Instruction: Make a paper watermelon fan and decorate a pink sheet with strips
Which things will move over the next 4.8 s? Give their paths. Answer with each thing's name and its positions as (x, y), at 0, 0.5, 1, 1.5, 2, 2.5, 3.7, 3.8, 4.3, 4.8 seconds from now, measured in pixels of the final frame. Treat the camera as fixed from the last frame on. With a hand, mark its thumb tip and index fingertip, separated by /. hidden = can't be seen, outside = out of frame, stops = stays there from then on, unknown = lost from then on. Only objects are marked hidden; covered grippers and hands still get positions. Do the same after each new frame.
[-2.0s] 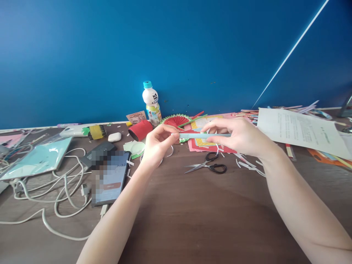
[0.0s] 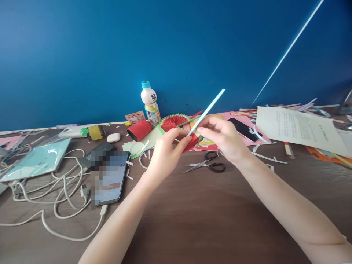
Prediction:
watermelon paper fan with light blue handles: (190, 139) (191, 138) (189, 137) (188, 139) (190, 137) (183, 139) (172, 156) (171, 156) (171, 147) (170, 149)
left hand: (190, 137)/(193, 139) (188, 139)/(192, 134) (182, 138)/(188, 138) (184, 139)/(188, 136) (183, 138)/(188, 133) (177, 128)/(180, 120) (167, 122)/(168, 127) (166, 122)/(169, 125) (155, 118)/(173, 122) (164, 121)/(175, 127)
right hand: (197, 129)/(196, 130) (200, 126)/(198, 127) (197, 129)/(200, 120) (198, 131)/(194, 135) (203, 130)/(194, 132) (206, 127)/(193, 125) (172, 155)/(170, 155) (172, 156)/(169, 165) (171, 156)/(179, 166) (170, 158)/(178, 166)

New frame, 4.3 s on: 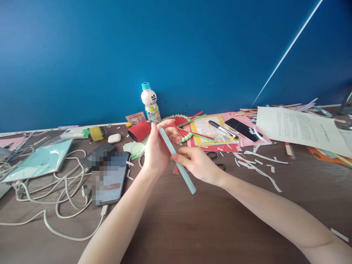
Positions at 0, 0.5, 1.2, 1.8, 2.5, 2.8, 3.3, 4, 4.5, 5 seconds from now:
watermelon paper fan with light blue handles: (171, 147) (170, 149) (174, 143) (177, 145) (174, 140) (187, 124) (184, 132) (192, 139) (182, 119) (179, 121)
left hand: (155, 119)/(172, 122) (164, 122)/(175, 128) (178, 135)/(188, 130) (180, 136)/(194, 136) (163, 120)/(177, 118) (196, 147)/(190, 140) (160, 138)/(162, 135) (159, 147)/(157, 151) (159, 140)/(163, 145) (174, 147)/(165, 156)
right hand: (171, 157)/(178, 167) (170, 159)/(177, 167) (174, 154)/(171, 149) (177, 151)/(172, 150) (177, 152)/(173, 149) (185, 135)/(187, 128) (208, 131)/(198, 126) (222, 127)/(210, 127) (213, 130)/(212, 136) (199, 135)/(205, 143)

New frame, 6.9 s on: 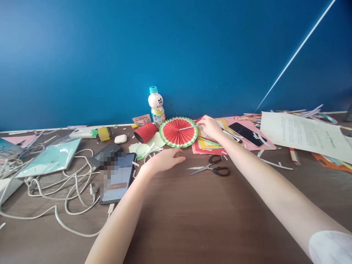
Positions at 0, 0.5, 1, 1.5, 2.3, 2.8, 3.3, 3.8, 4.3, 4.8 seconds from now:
curled white paper strip: hidden hidden hidden hidden hidden hidden (157, 150) (162, 153) (134, 116) (126, 127)
left hand: (185, 157)/(183, 155) (180, 153)/(179, 153) (178, 152)/(177, 152) (173, 150)/(174, 150) (170, 148)/(170, 149) (170, 149)/(169, 151) (158, 150)/(158, 147) (161, 162)/(163, 158) (138, 130)/(138, 127) (132, 133)/(136, 130)
right hand: (202, 124)/(196, 126) (204, 131)/(199, 128) (204, 134)/(198, 131) (206, 126)/(200, 125) (204, 126)/(198, 125) (215, 127)/(206, 127) (208, 149)/(208, 145) (209, 147)/(209, 146) (211, 148)/(208, 144) (212, 147)/(203, 144)

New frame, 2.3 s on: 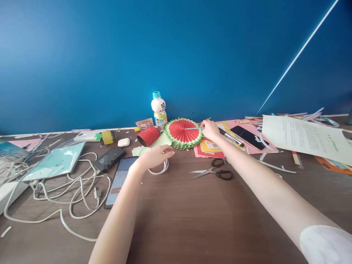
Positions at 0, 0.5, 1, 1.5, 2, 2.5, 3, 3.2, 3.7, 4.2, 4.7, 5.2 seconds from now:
watermelon paper fan with light blue handles: (184, 131) (191, 132) stops
curled white paper strip: hidden hidden (161, 154) (165, 156) (138, 121) (130, 131) (130, 143) stops
left hand: (174, 152)/(173, 153) (173, 153)/(173, 154) (161, 153)/(161, 151) (164, 166)/(166, 162) (142, 134)/(142, 131) (136, 137)/(140, 134) (196, 154)/(198, 155) (202, 152)/(205, 154) (201, 152)/(205, 151) (202, 151)/(202, 153) (202, 146)/(203, 147) (203, 145)/(205, 149)
right hand: (207, 129)/(200, 128) (217, 131)/(208, 130) (211, 152)/(211, 148) (212, 151)/(212, 149) (214, 151)/(210, 147) (214, 150)/(206, 147) (213, 149)/(206, 147) (214, 147)/(205, 145) (215, 143)/(208, 146) (217, 147)/(210, 144) (218, 145)/(210, 143) (223, 141)/(211, 139)

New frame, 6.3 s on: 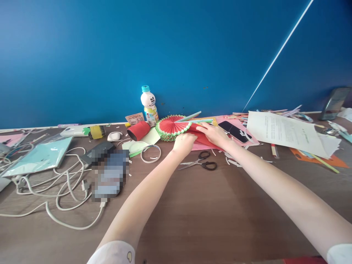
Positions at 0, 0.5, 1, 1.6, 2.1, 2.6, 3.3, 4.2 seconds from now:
red paper sheet: (204, 142) (198, 165) (179, 197) (160, 139) (169, 140) (190, 188) (188, 184) (188, 184)
black-handled scissors: (200, 162) (195, 163) (189, 164) (219, 155) (218, 153) (230, 153) stops
left hand: (192, 141)/(196, 142) (171, 173)/(185, 169) (144, 211)/(160, 206) (131, 145)/(133, 146) (152, 174)/(164, 163) (174, 176)/(176, 173) (172, 153)/(172, 144) (167, 152)/(169, 145)
right hand: (207, 132)/(197, 129) (208, 133)/(196, 131) (196, 161)/(193, 160) (219, 152)/(218, 153) (220, 151)/(214, 152) (198, 155)/(194, 154) (188, 168)/(184, 163) (188, 167)/(182, 162)

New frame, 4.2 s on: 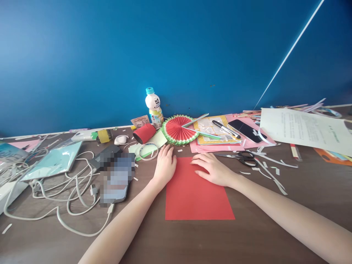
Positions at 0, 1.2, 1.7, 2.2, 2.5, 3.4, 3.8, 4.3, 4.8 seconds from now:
red paper sheet: (198, 190) (198, 190) (198, 190) (199, 158) (204, 134) (223, 124) stops
pink paper sheet: (212, 147) (212, 147) (212, 147) (212, 147) (212, 147) (212, 147) (204, 147) (209, 134) (216, 125)
left hand: (173, 155)/(175, 148) (166, 164)/(165, 166) (163, 162)/(163, 164) (162, 161)/(163, 163) (163, 161)/(164, 163) (164, 162)/(164, 164) stops
right hand: (197, 171)/(190, 166) (196, 172)/(187, 163) (200, 170)/(192, 160) (216, 153)/(215, 148) (223, 141)/(221, 133) (210, 148)/(209, 148) (212, 144)/(211, 148) (216, 131)/(215, 134) (231, 99)/(230, 104)

